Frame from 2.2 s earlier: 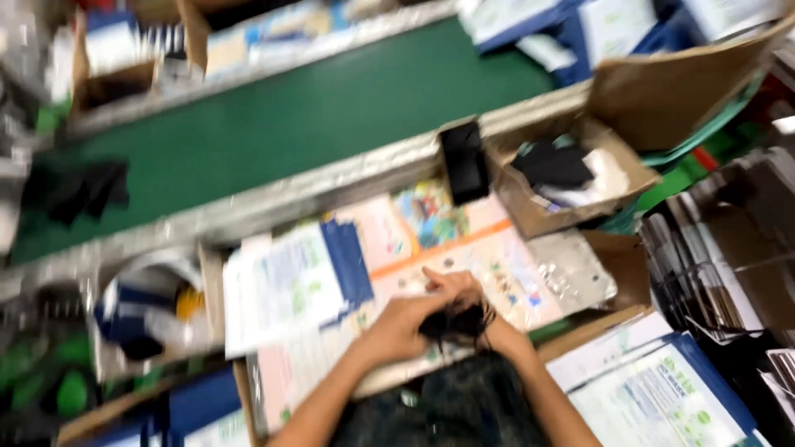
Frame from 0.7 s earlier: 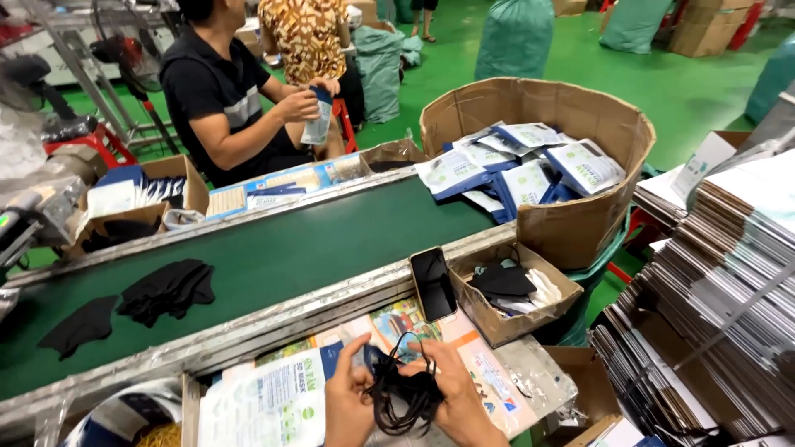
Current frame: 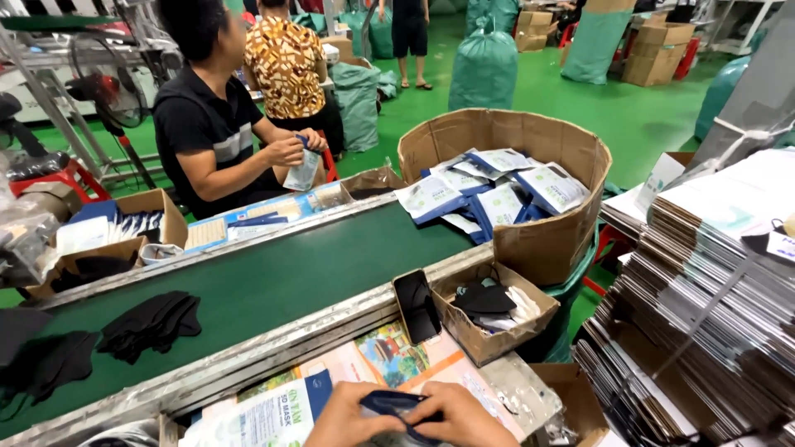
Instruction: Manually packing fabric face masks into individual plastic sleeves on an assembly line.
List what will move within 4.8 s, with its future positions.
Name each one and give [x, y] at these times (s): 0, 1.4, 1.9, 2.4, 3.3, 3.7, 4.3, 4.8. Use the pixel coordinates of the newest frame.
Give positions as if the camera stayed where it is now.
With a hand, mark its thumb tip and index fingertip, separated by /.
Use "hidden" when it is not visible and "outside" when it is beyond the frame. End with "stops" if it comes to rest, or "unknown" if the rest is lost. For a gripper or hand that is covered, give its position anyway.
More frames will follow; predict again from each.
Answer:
white and blue plastic sleeve: [395, 416] [433, 296] [476, 183] stops
bundle of black masks: [152, 325] [152, 325] [138, 323] [299, 345] [392, 400] [409, 430] [399, 439] outside
left hand: [401, 426]/[401, 400] [322, 343]/[309, 312] [198, 321]/[149, 309] [303, 363]/[303, 354] [422, 437]/[410, 405] outside/[394, 399] outside/[383, 386] outside/[451, 431]
right hand: [418, 432]/[407, 416] [482, 297]/[486, 313] [461, 341]/[458, 328] [398, 354]/[401, 301] [424, 404]/[434, 379] outside/[430, 419] outside/[431, 418] outside/[422, 405]

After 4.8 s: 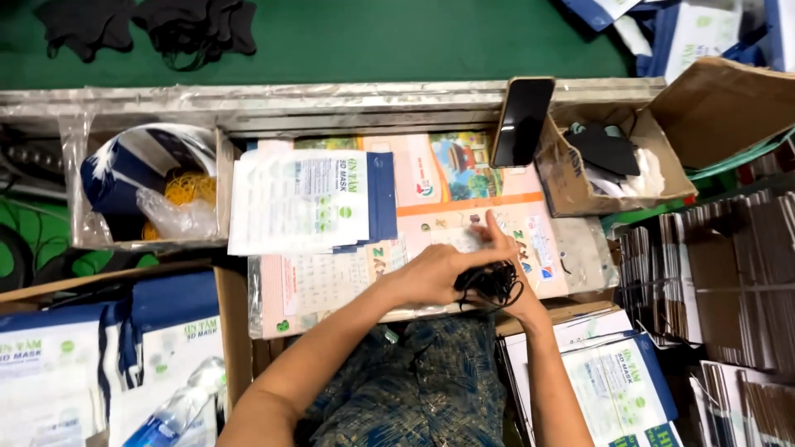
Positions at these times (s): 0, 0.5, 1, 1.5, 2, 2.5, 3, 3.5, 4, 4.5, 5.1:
bundle of black masks: [487, 282] [494, 232] [484, 239] [503, 224] [528, 252] hidden hidden hidden hidden hidden hidden
white and blue plastic sleeve: [320, 197] [349, 200] [352, 203] [416, 202] [465, 241] [469, 247] [489, 251] [517, 106] hidden hidden hidden
white and blue plastic sleeve: hidden hidden hidden hidden hidden [565, 212] [565, 212] [565, 212] [512, 227] [414, 205] [326, 189]
left hand: [464, 292]/[514, 251] [412, 204]/[402, 188] [410, 200]/[406, 194] [420, 186]/[427, 167] [468, 229]/[473, 201] [477, 248]/[480, 231] [494, 227]/[489, 219] [423, 147]/[405, 97] [459, 243]/[448, 207] [368, 230]/[353, 202] [307, 192]/[296, 177]
right hand: [460, 296]/[491, 216] [471, 243]/[487, 216] [459, 250]/[471, 226] [461, 223]/[480, 208] [493, 263]/[496, 252] [483, 255]/[480, 243] [508, 234]/[516, 234] [581, 167]/[589, 146] [456, 249]/[490, 202] [382, 204]/[402, 171] [306, 183]/[309, 156]

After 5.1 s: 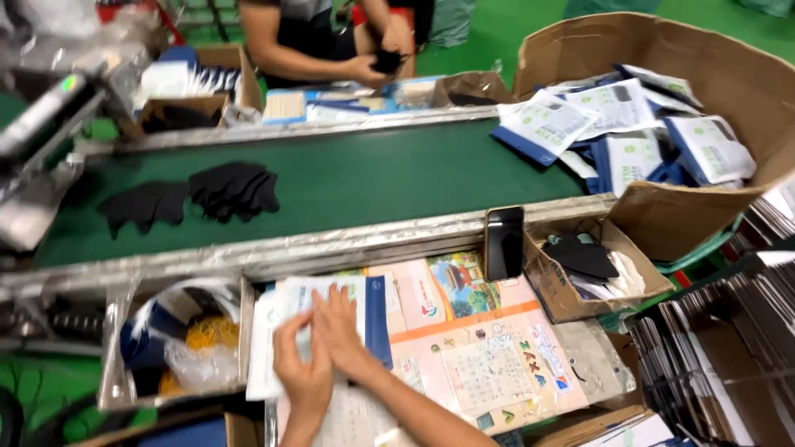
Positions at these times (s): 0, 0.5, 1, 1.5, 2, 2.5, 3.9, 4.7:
white and blue plastic sleeve: [333, 320] [321, 323] [321, 323] [321, 323] [321, 323] [321, 323] [329, 319] [448, 325]
bundle of black masks: [234, 190] [233, 189] [290, 190] [464, 344] [464, 326] [458, 362] [469, 357] [491, 374]
left hand: [317, 328]/[307, 315] [284, 204]/[241, 166] [283, 205]/[279, 187] [410, 325]/[405, 287] [458, 381]/[449, 320] [463, 386]/[426, 316] [383, 307]/[368, 295] [455, 336]/[452, 300]
right hand: [315, 317]/[316, 291] [325, 368]/[317, 338] [346, 333]/[346, 306] [480, 339]/[476, 292] [463, 328]/[473, 306] [453, 386]/[461, 351] [457, 373]/[466, 338] [475, 357]/[476, 334]

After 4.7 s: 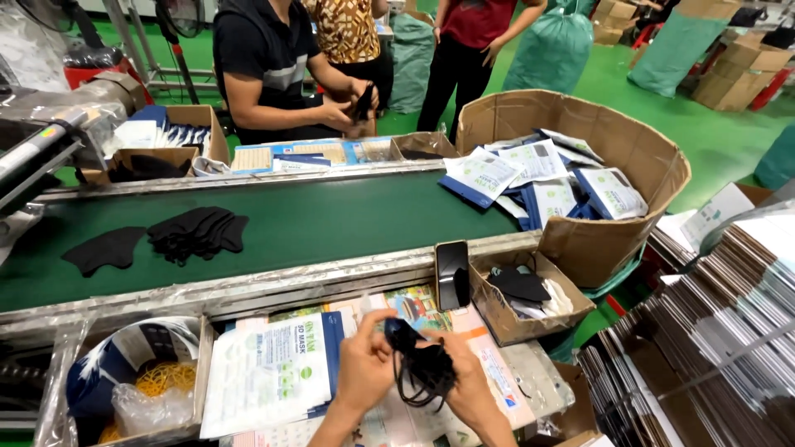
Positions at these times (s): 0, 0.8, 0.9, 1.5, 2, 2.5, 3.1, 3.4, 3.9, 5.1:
white and blue plastic sleeve: [391, 333] [407, 379] [409, 378] [403, 362] [401, 351] [477, 203] hidden hidden hidden hidden
bundle of black masks: [196, 233] [196, 233] [196, 233] [196, 233] [196, 233] [196, 233] [208, 224] [372, 298] [517, 368] [415, 392]
left hand: [401, 348]/[397, 315] [419, 366]/[420, 351] [420, 361]/[422, 348] [420, 349]/[418, 341] [416, 337]/[414, 329] [347, 241]/[323, 201] [219, 230]/[213, 218] [356, 305]/[362, 290] [366, 341]/[373, 323] [420, 430]/[385, 353]
right hand: [421, 369]/[421, 347] [437, 373]/[430, 360] [437, 372]/[444, 330] [437, 354]/[433, 345] [434, 344]/[434, 342] [536, 236]/[526, 235] [465, 311]/[460, 302] [429, 299]/[445, 250] [480, 335]/[485, 315] [430, 415]/[430, 367]

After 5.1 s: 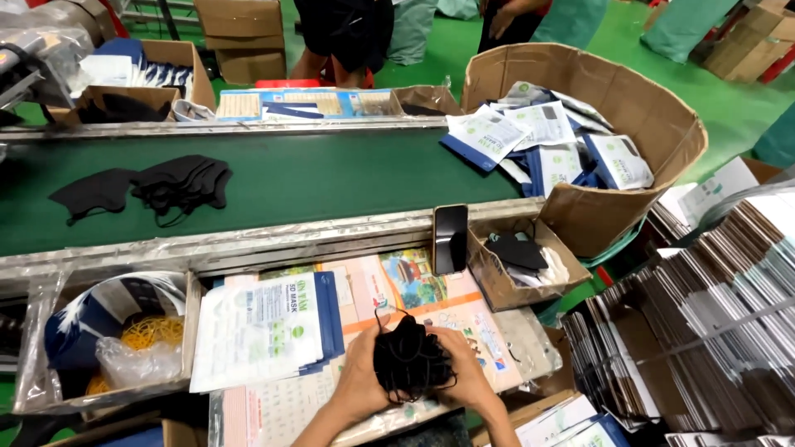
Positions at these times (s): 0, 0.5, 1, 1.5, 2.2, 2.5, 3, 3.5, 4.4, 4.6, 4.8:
bundle of black masks: [411, 358] [416, 361] [418, 348] [427, 338] [413, 339] [417, 324] [398, 333] [447, 354] hidden hidden hidden
white and blue plastic sleeve: [271, 329] [271, 329] [271, 329] [298, 321] [298, 322] [363, 315] [373, 301] [415, 366] [413, 316] [411, 291] [546, 149]
left hand: [414, 393]/[382, 318] [428, 393]/[398, 314] [400, 325]/[395, 298] [353, 325]/[344, 306] [342, 318]/[340, 318] [367, 310]/[368, 296] [396, 328]/[387, 265] [427, 364]/[418, 288] [423, 300]/[420, 294] [374, 231]/[378, 231] [353, 196]/[329, 162]
right hand: [423, 379]/[426, 333] [419, 390]/[429, 352] [414, 366]/[420, 355] [414, 357]/[424, 329] [404, 360]/[413, 330] [399, 333]/[412, 319] [407, 337]/[408, 311] [441, 369]/[437, 356] [438, 306]/[442, 302] [467, 283]/[468, 278] [573, 190]/[556, 186]

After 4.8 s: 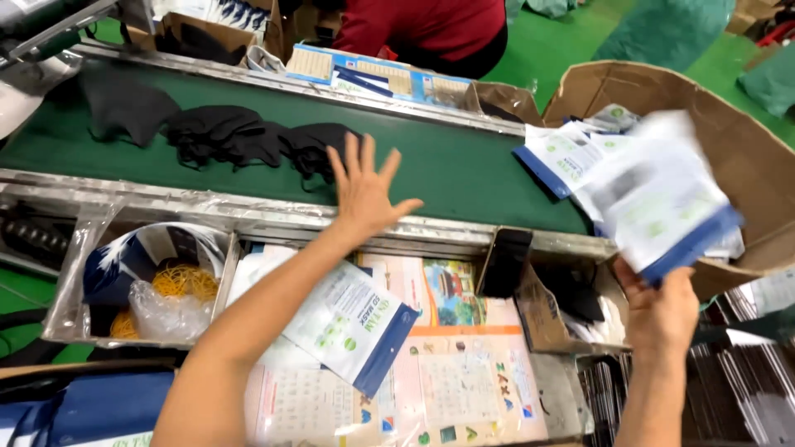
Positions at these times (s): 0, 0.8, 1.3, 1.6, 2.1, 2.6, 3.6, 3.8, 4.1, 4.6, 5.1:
white and blue plastic sleeve: [658, 199] [702, 216] stops
bundle of black masks: [317, 149] [457, 270] [570, 363] [490, 374] [466, 420] [474, 446] [472, 387] [489, 418] hidden hidden hidden
white and blue plastic sleeve: [352, 323] [352, 323] [352, 323] [352, 323] [352, 323] [352, 323] [402, 366] [436, 379] [435, 390] [438, 422] [467, 398]
left hand: [418, 201]/[401, 157] [432, 263]/[436, 249] [411, 342]/[417, 312] [455, 388]/[445, 344] [443, 415]/[435, 357] [441, 438]/[459, 420] [407, 345]/[410, 338] [421, 359]/[426, 317] [465, 412]/[472, 367] [457, 411]/[465, 387] [475, 377]/[472, 369]
right hand: [687, 259]/[660, 245] [499, 260]/[510, 224] [539, 337]/[548, 321] [488, 356]/[505, 329] [438, 413]/[449, 370] [446, 424]/[471, 356] [438, 369]/[447, 352] [445, 379]/[461, 354] [458, 406]/[463, 397] [462, 414]/[455, 396] [485, 380]/[492, 384]

